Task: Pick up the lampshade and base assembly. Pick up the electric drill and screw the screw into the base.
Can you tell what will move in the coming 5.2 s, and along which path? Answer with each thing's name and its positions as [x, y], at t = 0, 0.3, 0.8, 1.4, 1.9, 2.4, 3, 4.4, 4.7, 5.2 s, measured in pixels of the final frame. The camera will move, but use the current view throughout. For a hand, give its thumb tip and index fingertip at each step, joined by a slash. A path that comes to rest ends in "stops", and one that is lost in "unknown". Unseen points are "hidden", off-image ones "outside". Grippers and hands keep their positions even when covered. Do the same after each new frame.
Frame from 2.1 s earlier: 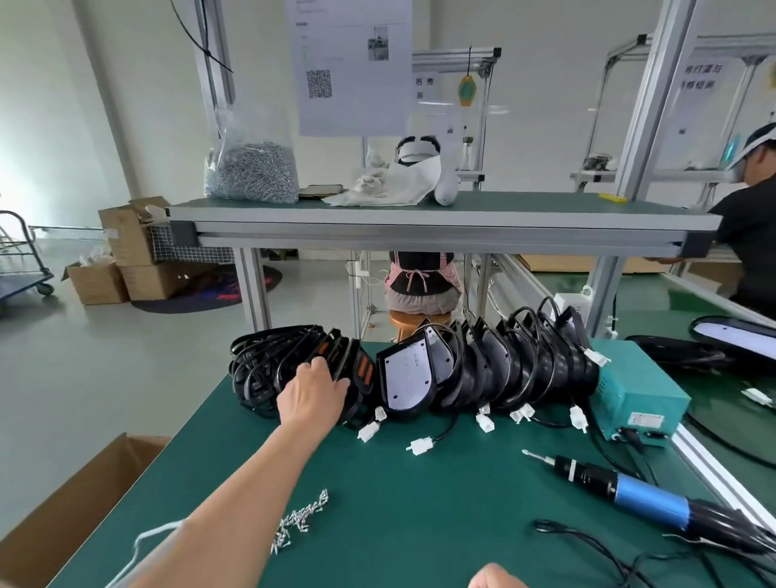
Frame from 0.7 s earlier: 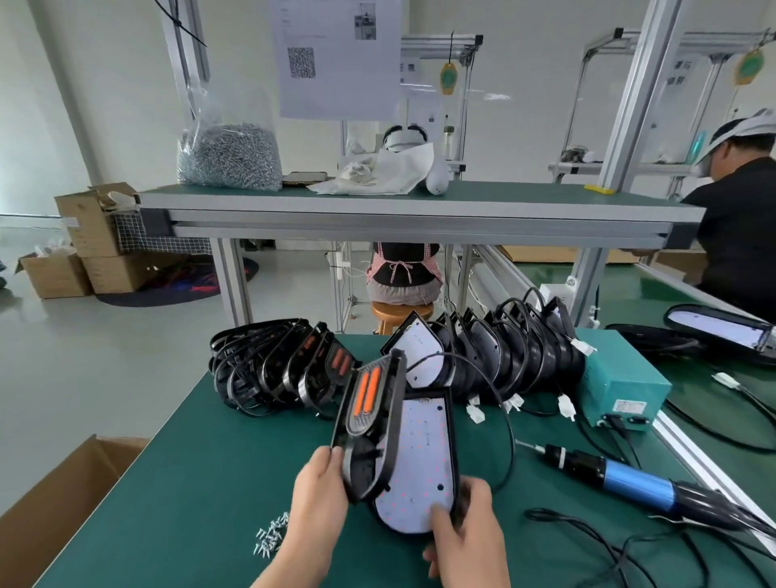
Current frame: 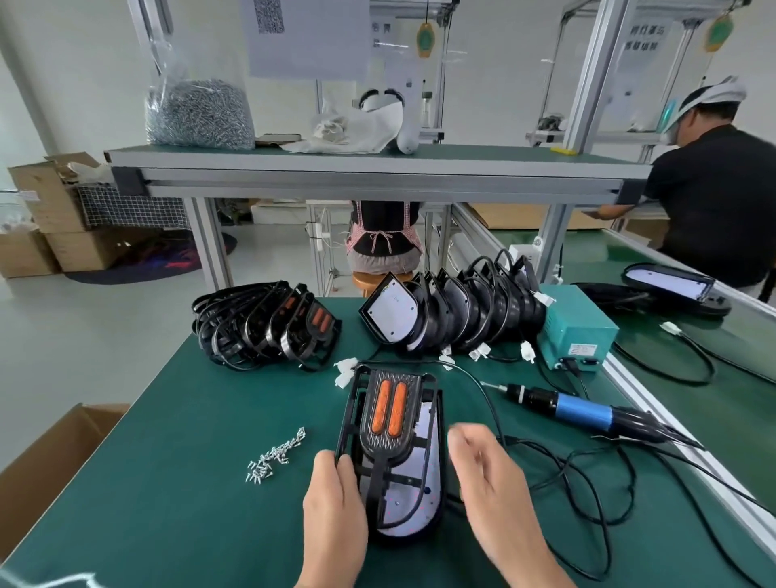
black lampshade frame with orange strips: [387, 439] [394, 447] [405, 449] [406, 453] [424, 456] stops
black lamp base with white LED panel and cord: [405, 470] [405, 470] [405, 470] [405, 475] [393, 478] [415, 482] [425, 485] stops
blue and black electric screwdriver: [583, 412] [583, 412] [583, 412] [583, 412] [583, 412] [582, 411] [585, 418] [463, 425] [483, 441] [521, 418]
left hand: [339, 455]/[339, 484] [366, 453]/[359, 480] [369, 461]/[354, 457] [367, 449]/[351, 432] [360, 440]/[366, 458] [380, 444]/[395, 438] [380, 445]/[377, 422] [448, 450]/[414, 444] [454, 482]/[426, 462] [365, 417]/[353, 408]
right hand: [444, 433]/[443, 438] [430, 421]/[437, 392] [438, 422]/[448, 395] [435, 436]/[445, 397] [479, 404]/[475, 397] [570, 410]/[576, 382] [563, 422]/[566, 395] [481, 461]/[511, 441] [470, 422]/[474, 385] [533, 378]/[526, 390]

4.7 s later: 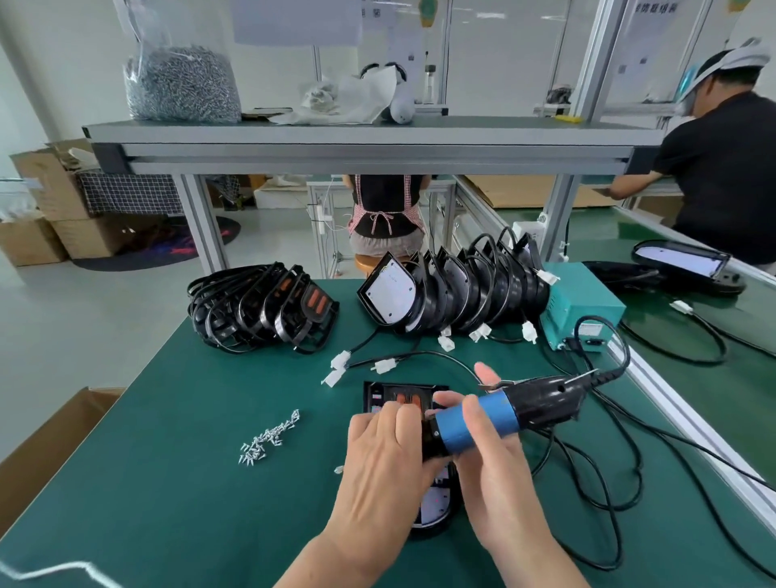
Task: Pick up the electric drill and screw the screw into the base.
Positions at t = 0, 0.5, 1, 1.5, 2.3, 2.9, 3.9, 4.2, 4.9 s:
blue and black electric screwdriver: [477, 421] [513, 397] [514, 391] [513, 382] [526, 358] [535, 362] [539, 336] [542, 313] [520, 304]
small silver screw: hidden hidden hidden hidden [398, 420] [399, 422] [417, 409] [434, 391] [448, 392]
left hand: [448, 462]/[419, 442] [357, 397]/[345, 388] [296, 403]/[295, 405] [339, 402]/[340, 399] [390, 422]/[395, 393] [395, 429]/[398, 398] [409, 418]/[424, 386] [408, 411]/[395, 373] [421, 431]/[413, 388]
right hand: [463, 401]/[468, 364] [531, 356]/[524, 368] [526, 351]/[523, 364] [525, 338]/[526, 354] [521, 317]/[528, 328] [531, 318]/[537, 328] [527, 308]/[539, 318] [530, 291]/[544, 298] [496, 293]/[514, 295]

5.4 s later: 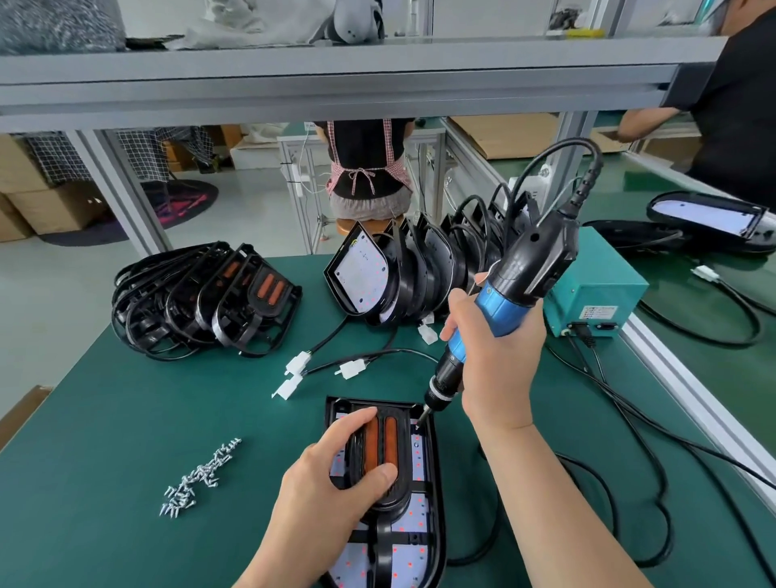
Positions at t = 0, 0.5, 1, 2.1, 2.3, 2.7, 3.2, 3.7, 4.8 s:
blue and black electric screwdriver: [493, 318] [477, 312] [482, 310] [536, 339] [523, 339] [523, 341] [537, 357] [555, 373] [544, 374]
left hand: [390, 466]/[377, 408] [392, 465]/[377, 408] [390, 462]/[376, 409] [232, 442]/[230, 420] [237, 447]/[241, 425] [233, 440]/[238, 445] [272, 467]/[264, 454] [278, 458]/[279, 460] [265, 456]/[269, 454]
right hand: [455, 294]/[477, 289] [438, 296]/[458, 287] [441, 298]/[461, 291] [524, 305]/[522, 309] [508, 305]/[507, 311] [506, 307]/[507, 312] [506, 314]/[528, 323] [522, 329]/[548, 331] [512, 332]/[538, 332]

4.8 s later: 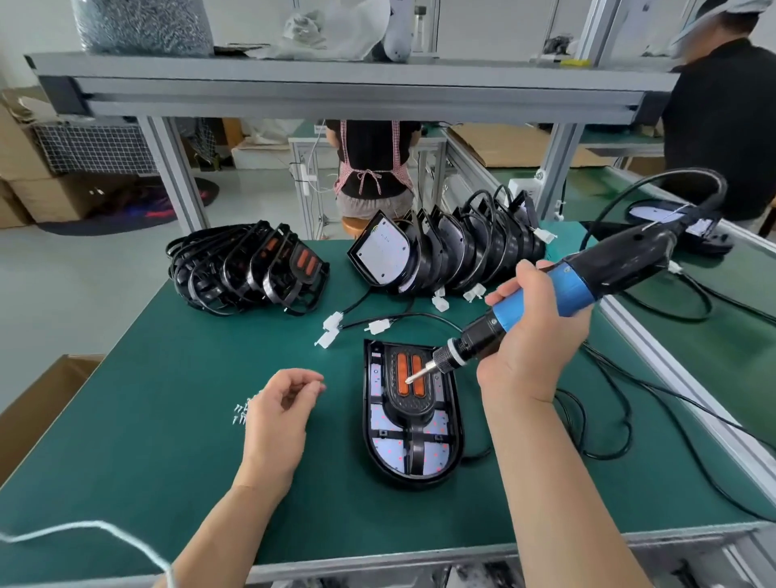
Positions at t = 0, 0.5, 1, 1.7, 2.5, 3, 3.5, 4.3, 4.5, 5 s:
blue and black electric screwdriver: [542, 299] [540, 300] [539, 301] [537, 305] [567, 298] [554, 306] [491, 340] [496, 337] stops
small silver screw: [323, 387] [383, 399] [391, 384] [395, 382] [424, 377] [454, 418] [440, 471] [445, 467] [444, 462] [444, 444]
left hand: [316, 387]/[324, 380] [379, 403]/[380, 394] [388, 391]/[388, 383] [390, 389]/[392, 381] [392, 388]/[384, 350] [401, 411]/[401, 388] [396, 408]/[394, 376] [418, 433]/[422, 423] [419, 432]/[423, 423] [430, 437]/[441, 432]

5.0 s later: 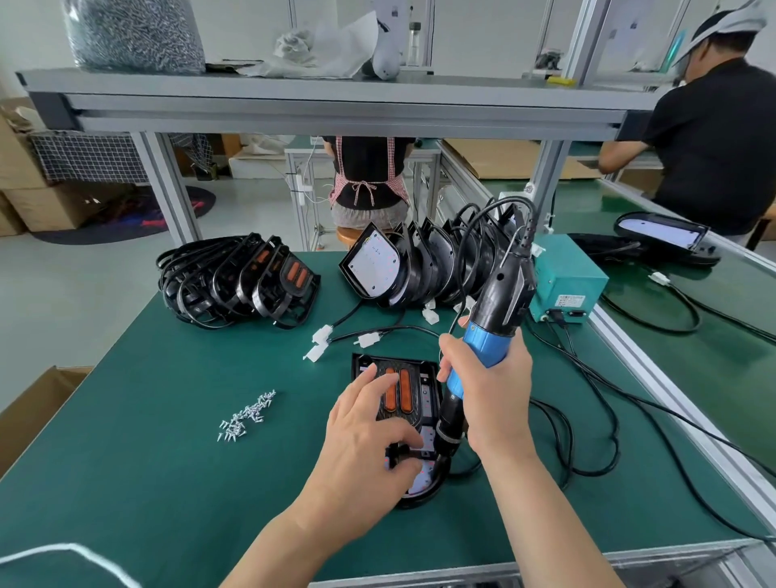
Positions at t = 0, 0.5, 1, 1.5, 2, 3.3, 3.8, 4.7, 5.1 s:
blue and black electric screwdriver: [484, 349] [519, 337] [556, 338] [573, 319] [570, 317] [530, 335] [501, 342] [467, 340] [468, 334]
small silver screw: [429, 457] [428, 439] [428, 423] [421, 403] [419, 402] [436, 437] [428, 451] hidden hidden
left hand: [416, 450]/[427, 444] [435, 454]/[440, 461] [414, 414]/[415, 423] [419, 413]/[424, 382] [413, 411]/[421, 377] [397, 406]/[349, 374] [397, 410]/[365, 390] [398, 410]/[375, 405] [398, 408]/[373, 405]
right hand: [444, 337]/[464, 330] [477, 318]/[502, 316] [531, 307]/[553, 307] [551, 287]/[563, 290] [547, 285]/[562, 286] [492, 315]/[516, 317] [466, 324]/[489, 320] [430, 335]/[445, 329] [428, 324]/[437, 311]

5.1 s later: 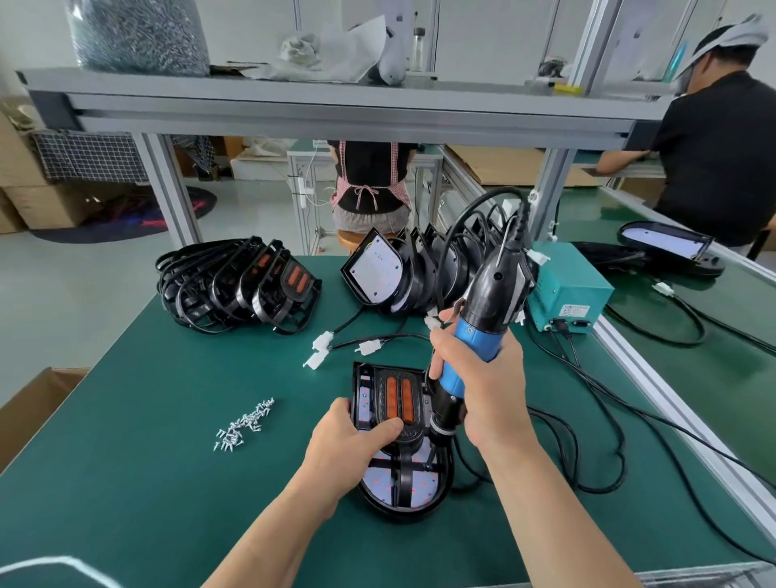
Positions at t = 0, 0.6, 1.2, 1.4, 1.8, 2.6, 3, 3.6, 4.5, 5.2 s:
blue and black electric screwdriver: [474, 344] [497, 314] [490, 322] [489, 328] [493, 323] [518, 316] [520, 319] [521, 325] [442, 338] [415, 339]
small silver screw: hidden hidden hidden hidden hidden [372, 393] [377, 395] [378, 396] [371, 461] hidden
left hand: [399, 418]/[374, 414] [315, 385]/[314, 391] [263, 389]/[268, 395] [251, 386]/[256, 398] [341, 389]/[333, 390] [369, 405]/[368, 394] [373, 405]/[370, 396] [377, 408]/[367, 375] [380, 401]/[350, 424] [374, 405]/[345, 426]
right hand: [433, 334]/[442, 320] [469, 274]/[487, 289] [460, 298]/[481, 293] [461, 302]/[482, 302] [469, 291]/[487, 293] [494, 283]/[508, 286] [495, 286]/[511, 289] [499, 291]/[516, 298] [405, 319]/[423, 325] [373, 327]/[383, 325]

